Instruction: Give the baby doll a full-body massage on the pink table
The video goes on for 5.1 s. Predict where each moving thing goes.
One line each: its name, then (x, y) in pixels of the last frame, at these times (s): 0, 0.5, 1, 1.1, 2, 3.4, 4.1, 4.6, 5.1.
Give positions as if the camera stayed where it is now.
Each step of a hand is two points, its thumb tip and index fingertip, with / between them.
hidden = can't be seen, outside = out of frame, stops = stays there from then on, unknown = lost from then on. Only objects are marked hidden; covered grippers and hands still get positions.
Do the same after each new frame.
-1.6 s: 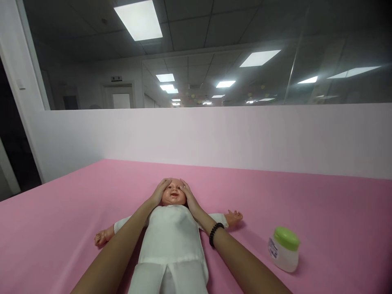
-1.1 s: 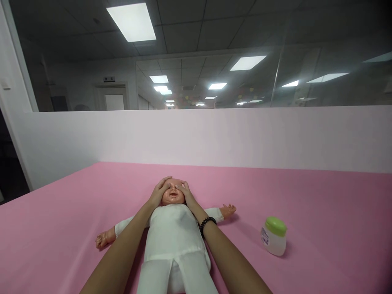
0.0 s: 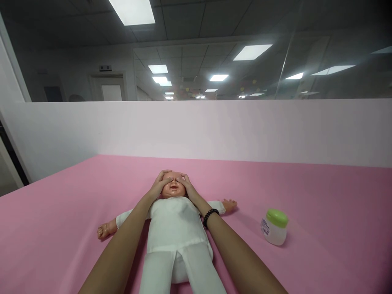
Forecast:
left hand: (173, 178)/(171, 172) (172, 177)/(171, 172) (171, 177)/(171, 172) (171, 179)/(171, 171) (173, 196)/(169, 171) (171, 189)/(164, 171) (147, 220)/(154, 200) (126, 206)/(122, 201) (127, 209)/(127, 198)

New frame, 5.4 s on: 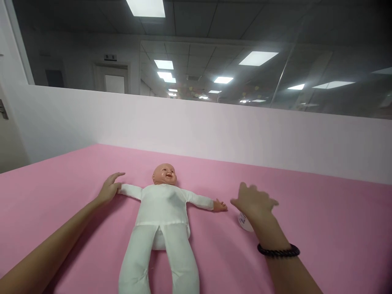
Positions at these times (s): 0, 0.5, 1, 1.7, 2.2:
cream jar with green lid: (248, 219) (201, 207) (199, 205) (218, 205) (232, 205)
left hand: (121, 184)/(126, 174) (186, 184)/(196, 189) (181, 184)/(194, 190) (178, 183)/(193, 190) (182, 181)/(198, 182)
right hand: (239, 200)/(240, 191) (201, 204)/(201, 199) (194, 194)/(194, 184) (216, 189)/(220, 176) (171, 211)/(172, 186)

